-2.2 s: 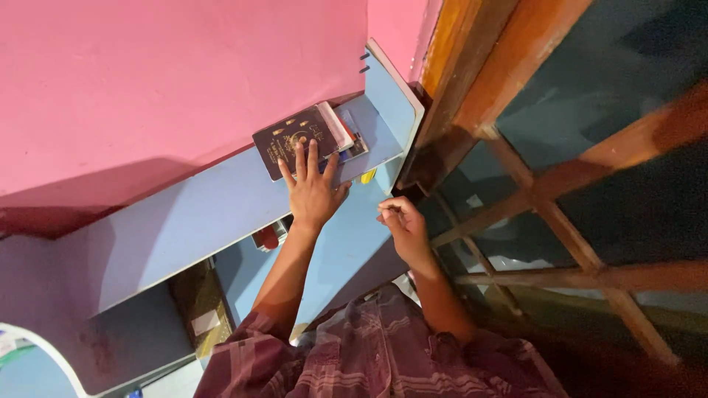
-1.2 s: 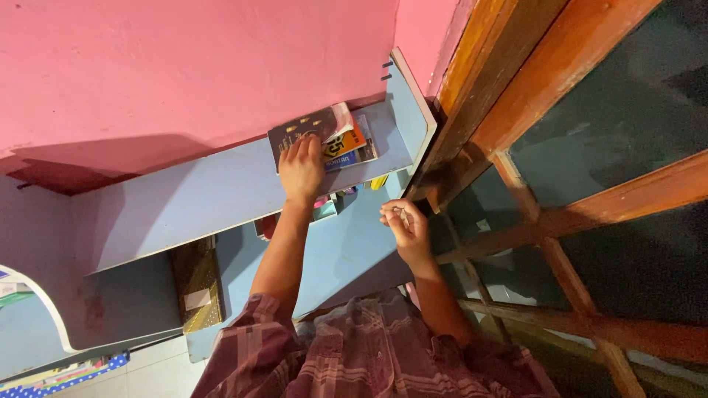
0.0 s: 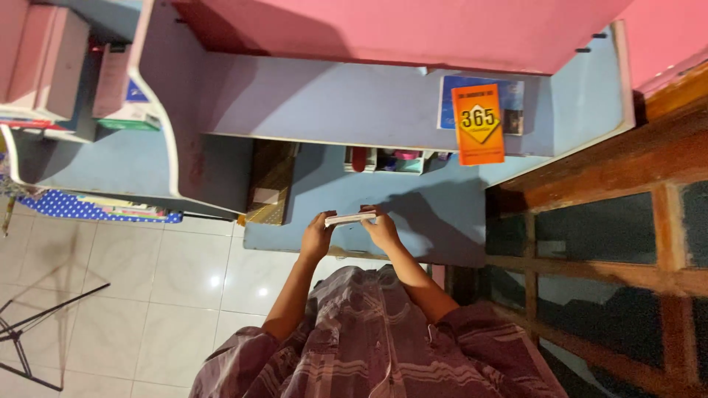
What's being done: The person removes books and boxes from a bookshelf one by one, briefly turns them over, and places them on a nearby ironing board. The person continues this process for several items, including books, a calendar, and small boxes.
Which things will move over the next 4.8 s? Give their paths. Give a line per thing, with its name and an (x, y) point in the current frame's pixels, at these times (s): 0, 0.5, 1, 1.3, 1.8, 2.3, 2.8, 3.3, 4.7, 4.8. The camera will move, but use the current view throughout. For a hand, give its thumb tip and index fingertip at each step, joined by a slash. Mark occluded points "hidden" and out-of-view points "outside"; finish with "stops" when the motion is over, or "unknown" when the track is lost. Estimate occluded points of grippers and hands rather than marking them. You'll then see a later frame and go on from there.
small dark-covered book with Arabic text pages: (351, 218) (307, 232) (179, 263) (86, 282) (3, 284) outside outside (21, 147) hidden hidden
left hand: (333, 224)/(333, 214) (289, 228)/(291, 229) (159, 277)/(167, 267) (77, 310)/(92, 298) outside/(10, 300) outside outside (10, 159)/outside (181, 345)/(178, 344) (198, 350)/(195, 348)
right hand: (359, 218)/(361, 206) (317, 229)/(321, 219) (188, 255)/(180, 236) (90, 271)/(83, 254) outside outside outside outside outside/(242, 397) outside

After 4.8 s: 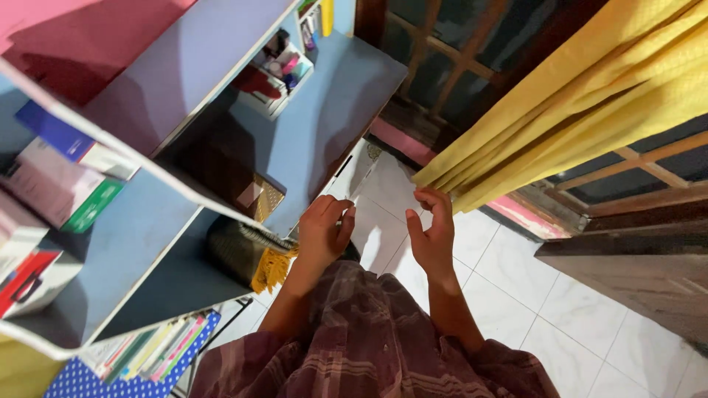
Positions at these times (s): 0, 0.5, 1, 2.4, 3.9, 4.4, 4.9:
orange 365 book together with a blue book: outside outside outside outside (282, 207) (273, 339) (258, 393)
left hand: (352, 209)/(350, 207) (339, 147)/(337, 145) (300, 99)/(298, 97) (342, 24)/(337, 21) (284, 214)/(281, 221) (283, 357)/(281, 372) outside
right hand: (409, 212)/(416, 196) (391, 158)/(401, 139) (345, 96)/(352, 72) outside (290, 191)/(273, 188) (277, 334)/(262, 327) (250, 397)/(232, 390)

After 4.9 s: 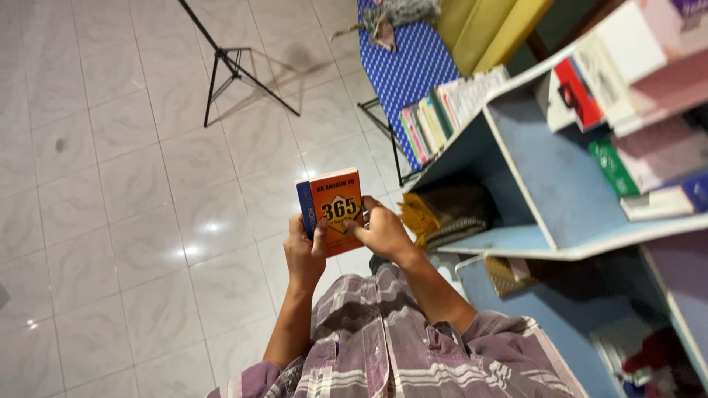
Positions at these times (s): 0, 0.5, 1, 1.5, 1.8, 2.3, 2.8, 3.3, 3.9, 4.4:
orange 365 book together with a blue book: (335, 212) (356, 165) (370, 115) (434, 102) (442, 106) (456, 110) (458, 84) (458, 84) hidden hidden
left hand: (322, 220)/(315, 217) (348, 151)/(335, 149) (366, 83)/(355, 81) (442, 60)/(436, 55) (452, 69)/(453, 52) (448, 90)/(463, 62) (472, 108)/(474, 109) (468, 314)/(467, 314) outside outside
right hand: (345, 221)/(356, 204) (389, 130)/(393, 111) (414, 55)/(415, 47) (457, 40)/(466, 31) (461, 54)/(470, 45) (462, 49)/(473, 41) (467, 148)/(474, 144) (449, 364)/(461, 368) outside outside

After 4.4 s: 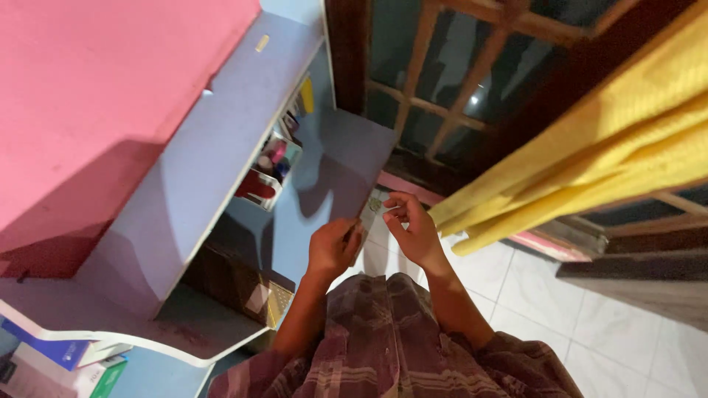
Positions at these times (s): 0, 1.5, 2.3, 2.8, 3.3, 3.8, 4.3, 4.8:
yellow zippered book: (308, 95) hidden (350, 119) (367, 140) (352, 167) (360, 163) (370, 161) (352, 204)
small grey book with yellow lettering: hidden hidden hidden hidden hidden hidden (369, 126) (340, 171)
left hand: (360, 230)/(357, 225) (379, 135)/(356, 130) (384, 127)/(362, 123) (364, 130)/(350, 139) (349, 156)/(344, 173) (357, 152)/(351, 168) (371, 150)/(361, 165) (337, 203)/(343, 202)
right hand: (387, 215)/(390, 194) (334, 75)/(342, 52) (358, 120)/(363, 114) (376, 113)/(366, 122) (331, 98)/(332, 77) (338, 92)/(343, 86) (375, 122)/(372, 113) (362, 155)/(345, 155)

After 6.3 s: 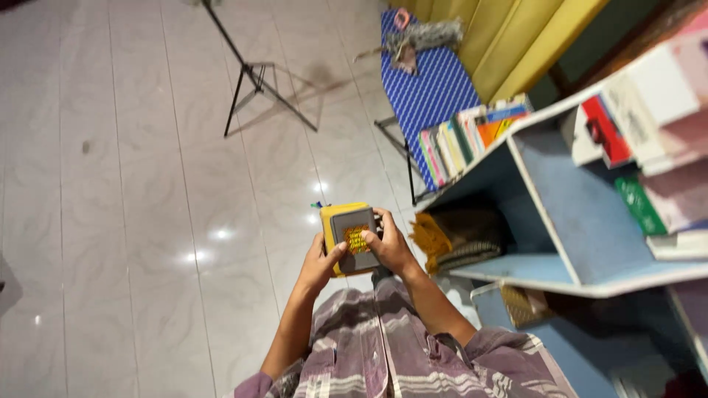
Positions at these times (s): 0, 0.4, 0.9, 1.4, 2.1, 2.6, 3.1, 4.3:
yellow zippered book: (343, 234) (341, 190) (372, 122) (442, 140) (457, 147) (468, 132) (468, 132) hidden
small grey book with yellow lettering: (356, 240) (355, 181) (384, 113) (456, 139) (476, 137) (494, 125) (494, 125) hidden
left hand: (344, 245)/(338, 230) (347, 180)/(337, 166) (375, 99)/(379, 91) (456, 116)/(454, 109) (461, 116)/(461, 107) (463, 123)/(445, 121) (454, 273)/(438, 259) outside
right hand: (363, 232)/(370, 209) (363, 163)/(372, 145) (424, 88)/(434, 75) (471, 111)/(483, 104) (474, 119)/(484, 118) (476, 153)/(483, 155) (449, 331)/(461, 336) outside

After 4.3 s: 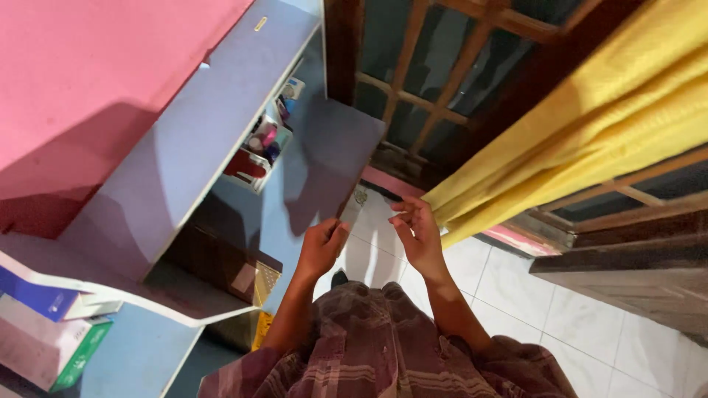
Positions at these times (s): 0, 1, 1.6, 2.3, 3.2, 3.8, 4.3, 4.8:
small pink and blue book: (292, 88) (292, 88) (320, 79) (347, 70) (352, 92) (345, 90) (355, 64) (351, 75)
left hand: (347, 223)/(340, 239) (308, 177)/(307, 196) (343, 130)/(344, 146) (359, 117)/(357, 133) (347, 129)/(341, 142) (342, 130)/(338, 145) (351, 111)/(344, 125) (351, 125)/(348, 140)
right hand: (397, 222)/(403, 199) (331, 158)/(339, 141) (332, 108)/(339, 100) (339, 73)/(341, 76) (337, 104)/(337, 110) (315, 78)/(319, 77) (320, 90)/(315, 74) (320, 67)/(321, 59)

